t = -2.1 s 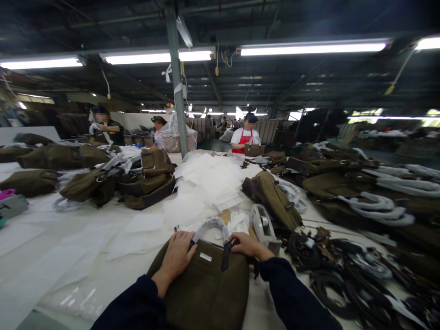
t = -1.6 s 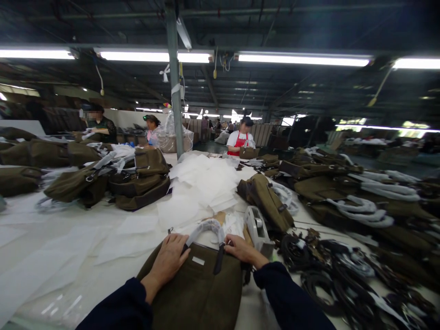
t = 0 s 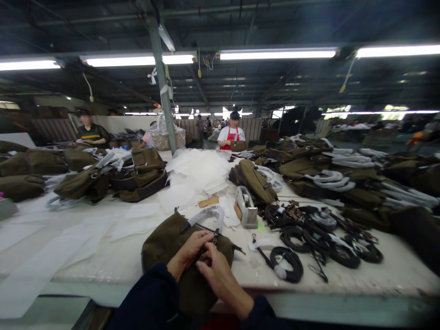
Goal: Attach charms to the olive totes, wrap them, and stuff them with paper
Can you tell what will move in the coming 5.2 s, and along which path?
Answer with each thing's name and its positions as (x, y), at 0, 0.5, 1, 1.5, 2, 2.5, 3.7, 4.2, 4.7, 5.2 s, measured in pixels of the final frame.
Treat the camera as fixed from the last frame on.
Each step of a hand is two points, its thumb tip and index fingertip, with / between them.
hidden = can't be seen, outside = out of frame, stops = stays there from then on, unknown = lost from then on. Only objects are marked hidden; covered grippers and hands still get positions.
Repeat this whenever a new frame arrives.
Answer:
leopard-print charm with metal clasp: (205, 254) (207, 245) (205, 246) (205, 244) (205, 242) (205, 242) (206, 241) (209, 244) stops
left hand: (214, 234)/(212, 240) (214, 231)/(212, 238) (213, 232)/(211, 238) (213, 231)/(212, 238) (201, 223)/(212, 235) (201, 228)/(212, 232) (212, 235)/(214, 235) stops
right hand: (199, 265)/(198, 248) (266, 266)/(267, 269) (265, 268)/(270, 279) unknown

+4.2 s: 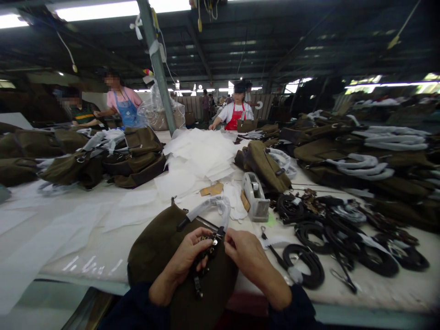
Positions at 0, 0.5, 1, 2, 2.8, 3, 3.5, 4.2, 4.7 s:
leopard-print charm with metal clasp: (210, 249) (209, 250) (210, 251) (211, 256) (211, 260) (212, 259) (215, 259) stops
left hand: (213, 239)/(213, 237) (214, 239)/(214, 238) (213, 239)/(215, 242) (215, 242)/(213, 242) (220, 249)/(214, 246) (221, 244)/(216, 245) (220, 244)/(215, 246) (217, 245)/(214, 248) (216, 242)/(212, 248)
right hand: (229, 242)/(227, 246) (226, 242)/(227, 246) (227, 243)/(226, 247) (227, 244)/(226, 247) (225, 244)/(224, 246) (227, 244)/(224, 246) (225, 246)/(224, 243) stops

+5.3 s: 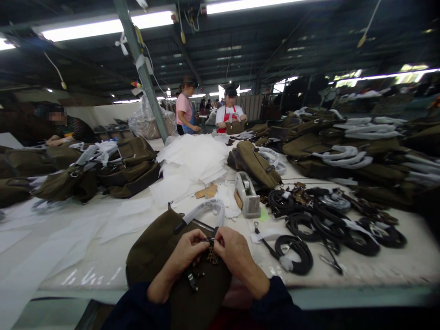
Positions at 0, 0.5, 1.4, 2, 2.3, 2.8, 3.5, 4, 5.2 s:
left hand: (212, 243)/(206, 243) (208, 240)/(209, 239) (208, 231)/(208, 236) (209, 227)/(208, 232) (211, 235)/(213, 230) (215, 234)/(214, 235) (218, 231)/(219, 232) (216, 232)/(215, 233) (213, 233)/(211, 232)

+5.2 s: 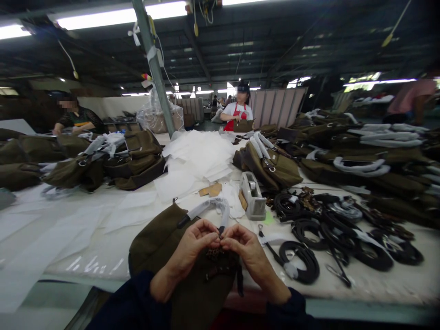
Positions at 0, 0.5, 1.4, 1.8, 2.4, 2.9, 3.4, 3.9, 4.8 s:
leopard-print charm with metal clasp: (217, 255) (218, 255) (216, 254) (216, 254) (216, 258) (218, 257) (215, 259) (196, 279) (197, 260)
left hand: (218, 234)/(216, 232) (220, 238)/(219, 238) (219, 236)/(218, 241) (219, 236)/(217, 241) (219, 237)/(216, 241) (217, 236)/(216, 239) (216, 254)/(207, 251) (209, 251)/(210, 256) (208, 265)/(205, 256)
right hand: (224, 240)/(226, 239) (224, 234)/(224, 236) (221, 234)/(221, 238) (221, 234)/(221, 239) (218, 237)/(219, 243) (225, 239)/(223, 234) (223, 268)/(225, 264) (202, 277)/(194, 272) (214, 248)/(213, 253)

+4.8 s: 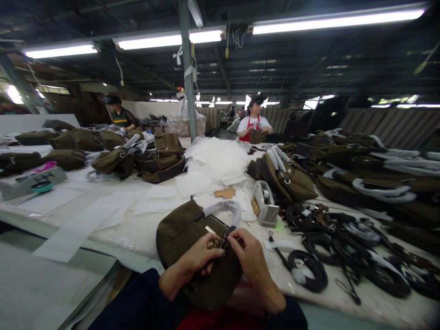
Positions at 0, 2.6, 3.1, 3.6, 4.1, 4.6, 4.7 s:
leopard-print charm with metal clasp: (216, 246) (197, 261) (221, 238) (220, 244) (219, 250) (209, 241) (211, 242)
white wrapping paper sheet: hidden (222, 239) (197, 304) (207, 272) (207, 286) (193, 268) (195, 271)
left hand: (226, 250)/(222, 244) (216, 235)/(216, 243) (227, 230)/(226, 232) unknown
right hand: (231, 238)/(230, 243) (237, 256)/(228, 250) (244, 311)/(229, 299) (236, 269)/(226, 257) (236, 266)/(226, 258) (222, 251)/(218, 254) (222, 251)/(218, 253)

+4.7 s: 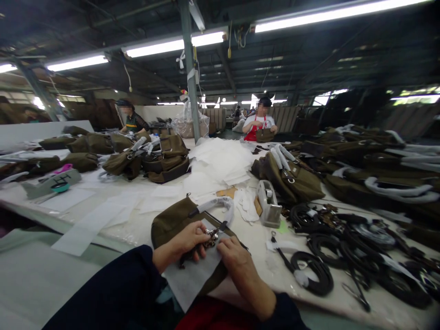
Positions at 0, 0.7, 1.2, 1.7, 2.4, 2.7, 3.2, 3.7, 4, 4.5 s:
leopard-print charm with metal clasp: (209, 239) (202, 239) (193, 243) (187, 242) (187, 242) (187, 242) (187, 242) hidden hidden hidden
white wrapping paper sheet: (194, 268) (185, 262) (187, 251) (184, 253) (184, 250) stops
left hand: (214, 235)/(207, 233) (208, 244)/(213, 245) (199, 244)/(205, 241) (208, 254)/(216, 239) (206, 256)/(214, 239) (207, 256)/(215, 239) (207, 254)/(216, 239) (206, 236)/(210, 242) (207, 238)/(210, 242) (210, 241)/(215, 238)
right hand: (221, 249)/(217, 251) (212, 238)/(212, 240) (209, 240)/(208, 239) (206, 238)/(209, 237) (205, 228)/(200, 224) (209, 226)/(207, 228) (214, 233)/(217, 239) (218, 232)/(215, 233) (217, 252)/(211, 239) (215, 255)/(210, 240)

